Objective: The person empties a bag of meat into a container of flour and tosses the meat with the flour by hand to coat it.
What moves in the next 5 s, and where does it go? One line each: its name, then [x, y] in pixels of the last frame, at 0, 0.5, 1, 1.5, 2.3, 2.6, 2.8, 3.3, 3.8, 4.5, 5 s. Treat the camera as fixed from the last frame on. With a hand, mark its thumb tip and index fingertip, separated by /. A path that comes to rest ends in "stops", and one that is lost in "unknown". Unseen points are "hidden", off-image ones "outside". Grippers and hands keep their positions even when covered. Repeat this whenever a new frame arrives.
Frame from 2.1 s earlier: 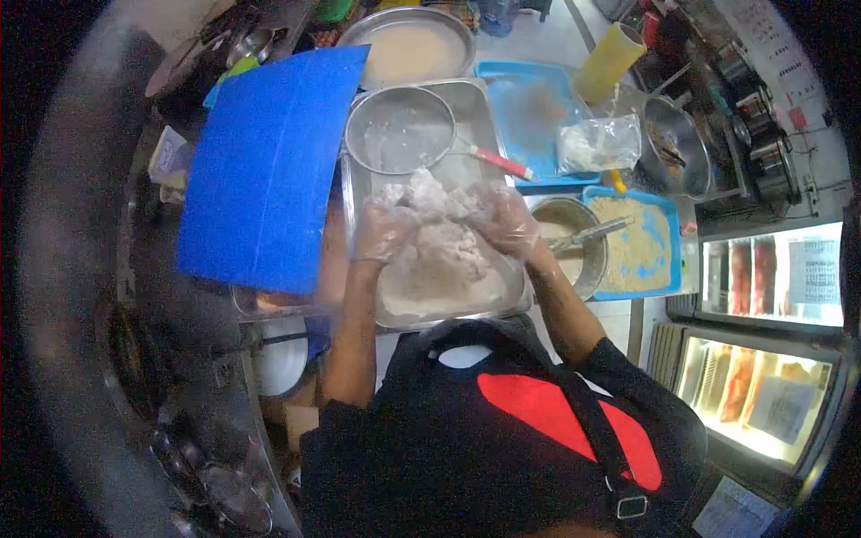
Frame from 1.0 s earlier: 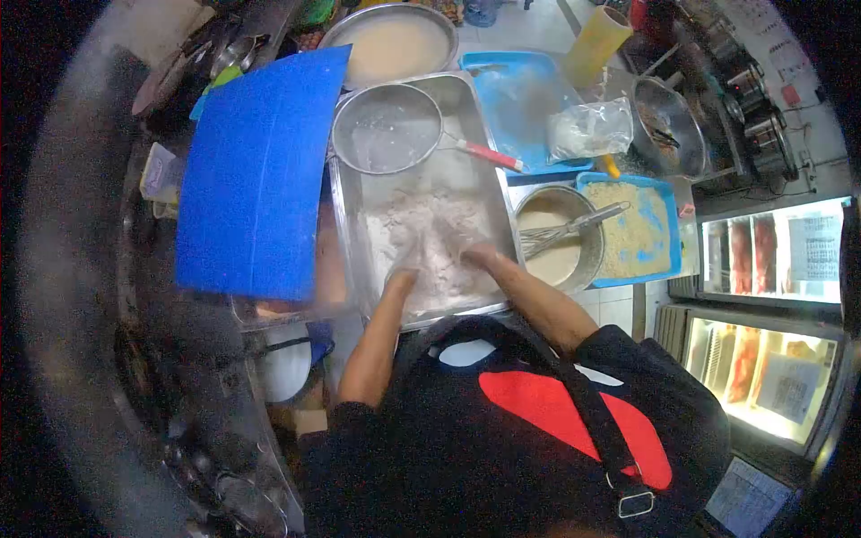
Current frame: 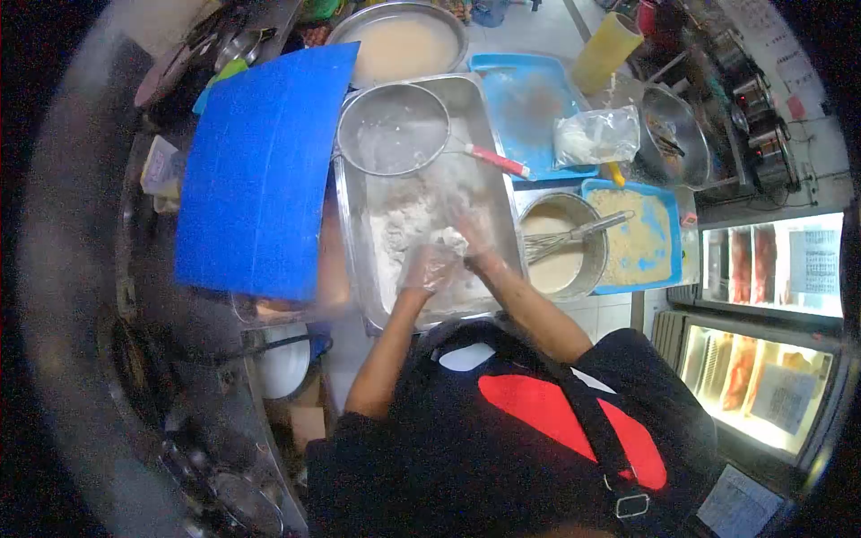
left hand: [453, 259]/[452, 256] [417, 238]/[408, 234] [415, 242]/[404, 244] [404, 240]/[397, 241] [404, 242]/[396, 239] [402, 236]/[401, 236] [425, 240]/[423, 225] [398, 236]/[396, 231] [387, 232]/[393, 228] [410, 225]/[409, 224] [417, 247]/[419, 243]
right hand: [450, 230]/[452, 199] [429, 229]/[440, 200] [456, 227]/[461, 209] [459, 214]/[458, 207] [456, 216]/[448, 209] [456, 218]/[451, 212] [452, 225]/[440, 219] [451, 228]/[449, 216] [463, 227]/[456, 219] [439, 227]/[447, 219] [455, 247]/[449, 240]

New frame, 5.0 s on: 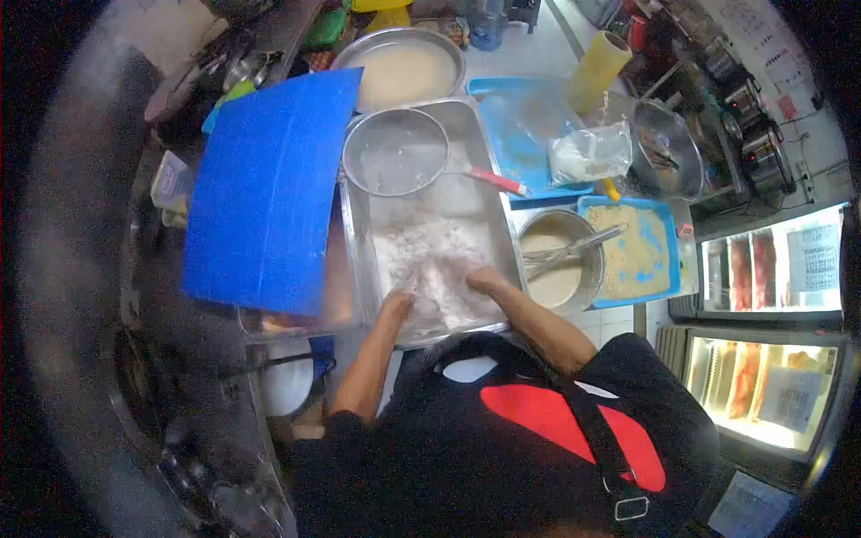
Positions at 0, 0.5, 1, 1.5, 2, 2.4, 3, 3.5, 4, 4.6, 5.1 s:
flour-coated meat pieces: [433, 262] [431, 256] [426, 245] [414, 260] [435, 276] [425, 263] [439, 256] [430, 258] [430, 261] [431, 261] [436, 267]
left hand: [419, 264]/[420, 262] [432, 275]/[425, 270] [427, 275]/[407, 262] [400, 243]/[387, 235] [426, 259]/[422, 240] [431, 305]/[426, 277] [421, 294]/[411, 279] [425, 278]/[417, 265] [423, 285]/[417, 279] [415, 266]/[406, 269] [433, 318]/[422, 313]
right hand: [456, 264]/[450, 257] [450, 278]/[442, 269] [439, 261]/[441, 252] [436, 262]/[432, 255] [425, 210]/[428, 211] [424, 223]/[419, 215] [435, 285]/[421, 279] [442, 255]/[433, 233] [442, 260]/[449, 241] [442, 258]/[439, 252] [449, 308]/[455, 305]

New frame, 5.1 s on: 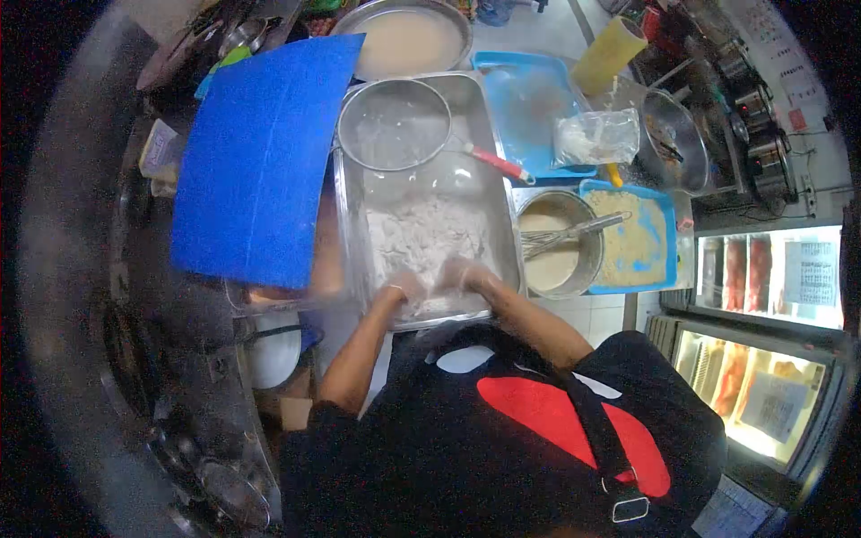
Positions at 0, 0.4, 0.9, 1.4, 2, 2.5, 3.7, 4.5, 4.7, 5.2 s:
left hand: [426, 295]/[414, 289] [411, 250]/[405, 242] [417, 257]/[402, 251] [416, 239]/[411, 231] [424, 255]/[426, 247] [420, 249]/[413, 247] [428, 247]/[413, 229] [423, 269]/[417, 263] [420, 253]/[413, 253] [415, 248]/[408, 234]
right hand: [442, 285]/[448, 283] [456, 235]/[456, 229] [459, 248]/[452, 233] [454, 237]/[455, 228] [459, 240]/[455, 219] [443, 241]/[449, 232] [465, 230]/[465, 220] [453, 260]/[456, 254] [447, 262]/[455, 256] [451, 243]/[457, 228]

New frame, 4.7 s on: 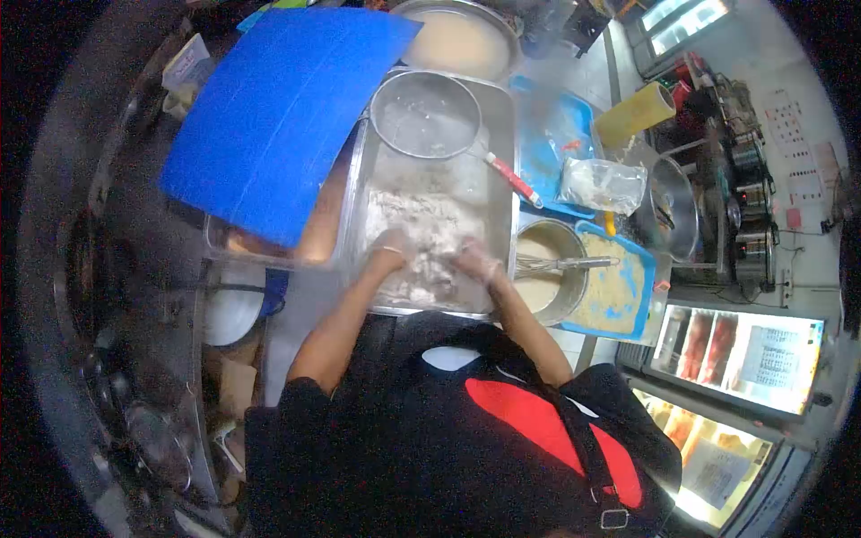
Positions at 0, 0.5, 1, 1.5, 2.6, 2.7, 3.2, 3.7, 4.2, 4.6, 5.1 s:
left hand: [416, 244]/[408, 242] [417, 235]/[414, 220] [391, 227]/[394, 218] [400, 238]/[404, 231] [405, 238]/[399, 234] [422, 242]/[414, 236] [407, 238]/[400, 230] [400, 236]/[395, 227] [406, 225]/[408, 228] [391, 215]/[402, 213] [399, 248]/[399, 245]
right hand: [442, 259]/[449, 255] [456, 239]/[463, 227] [461, 242]/[463, 237] [441, 249]/[440, 241] [453, 239]/[450, 239] [453, 232]/[449, 235] [455, 242]/[455, 238] [456, 245]/[458, 238] [462, 228]/[464, 212] [451, 238]/[444, 230] [452, 253]/[457, 242]

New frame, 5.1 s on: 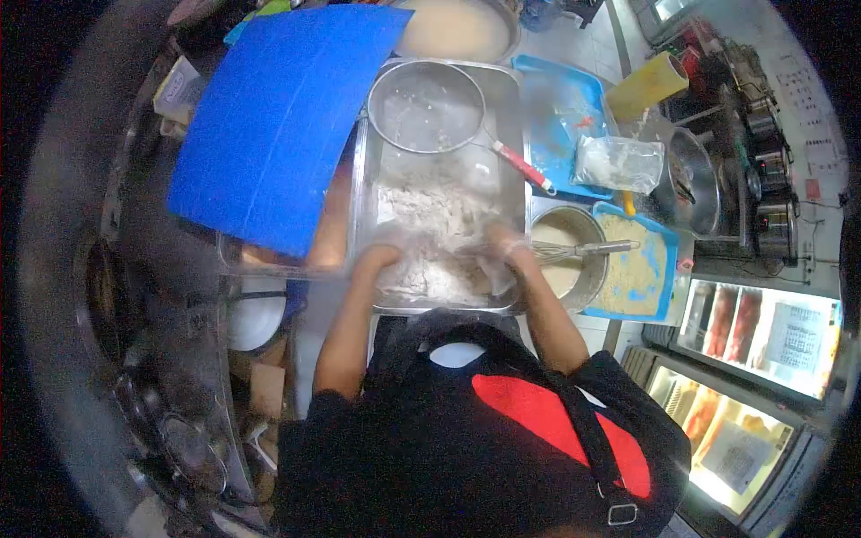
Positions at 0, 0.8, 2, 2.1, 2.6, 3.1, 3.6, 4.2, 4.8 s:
flour-coated meat pieces: [430, 231] [438, 223] [422, 244] [424, 240] [416, 244] [439, 227] [443, 220] [430, 227] [436, 236]
left hand: [412, 246]/[412, 243] [423, 263]/[423, 263] [404, 244]/[403, 237] [404, 247]/[402, 241] [404, 246]/[400, 241] [419, 227]/[413, 225] [465, 244]/[454, 242] [408, 238]/[400, 233] [407, 254]/[398, 251]
right hand: [466, 248]/[471, 235] [449, 262]/[442, 252] [427, 211]/[428, 200] [442, 179]/[445, 168] [425, 220]/[415, 211] [417, 266]/[416, 263] [456, 203]/[450, 183] [447, 240]/[451, 236] [461, 267]/[471, 257]

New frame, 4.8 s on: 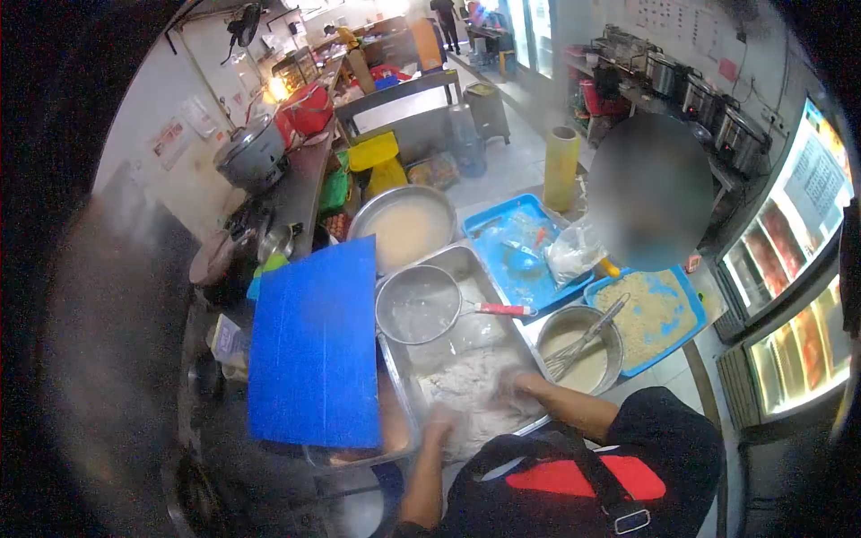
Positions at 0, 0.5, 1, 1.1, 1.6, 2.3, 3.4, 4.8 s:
left hand: [458, 415]/[451, 417] [465, 406]/[462, 405] [451, 394]/[445, 394] [451, 392]/[444, 393] [461, 403]/[455, 402] [464, 393]/[460, 388] [470, 420]/[465, 423] [483, 401]/[475, 402]
right hand: [495, 405]/[501, 394] [490, 410]/[498, 402] [487, 378]/[493, 370] [480, 376]/[487, 366] [485, 394]/[488, 387] [479, 388]/[479, 378] [493, 402]/[489, 398] [461, 377]/[452, 365]

